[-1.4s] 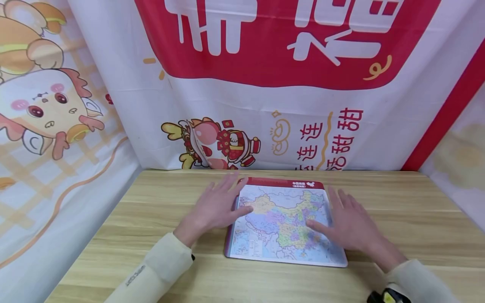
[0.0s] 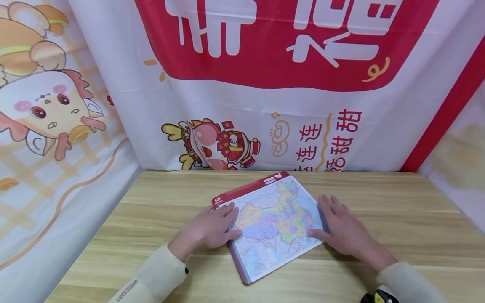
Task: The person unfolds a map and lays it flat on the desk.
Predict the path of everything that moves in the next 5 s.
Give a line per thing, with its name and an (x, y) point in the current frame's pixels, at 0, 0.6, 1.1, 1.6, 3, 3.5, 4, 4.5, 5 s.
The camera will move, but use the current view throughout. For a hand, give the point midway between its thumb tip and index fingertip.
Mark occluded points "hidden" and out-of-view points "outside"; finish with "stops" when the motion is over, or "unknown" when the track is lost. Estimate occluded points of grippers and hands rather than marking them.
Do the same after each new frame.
folding map of China with red border: (271, 224) (272, 225) (272, 225) (267, 226) (260, 226) (251, 221) (251, 221) (250, 221) (248, 217)
left hand: (237, 222) (235, 209) (236, 206) (230, 225) (229, 218) unknown
right hand: (309, 214) (315, 217) (318, 225) (315, 215) (299, 225) (297, 212) (293, 217) (286, 228) (286, 212)

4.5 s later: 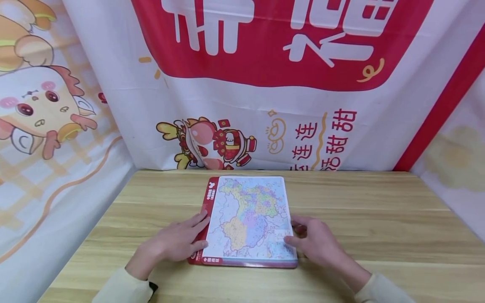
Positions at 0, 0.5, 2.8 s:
folding map of China with red border: (247, 220) (245, 216) (313, 209)
right hand: (283, 226) (283, 210) unknown

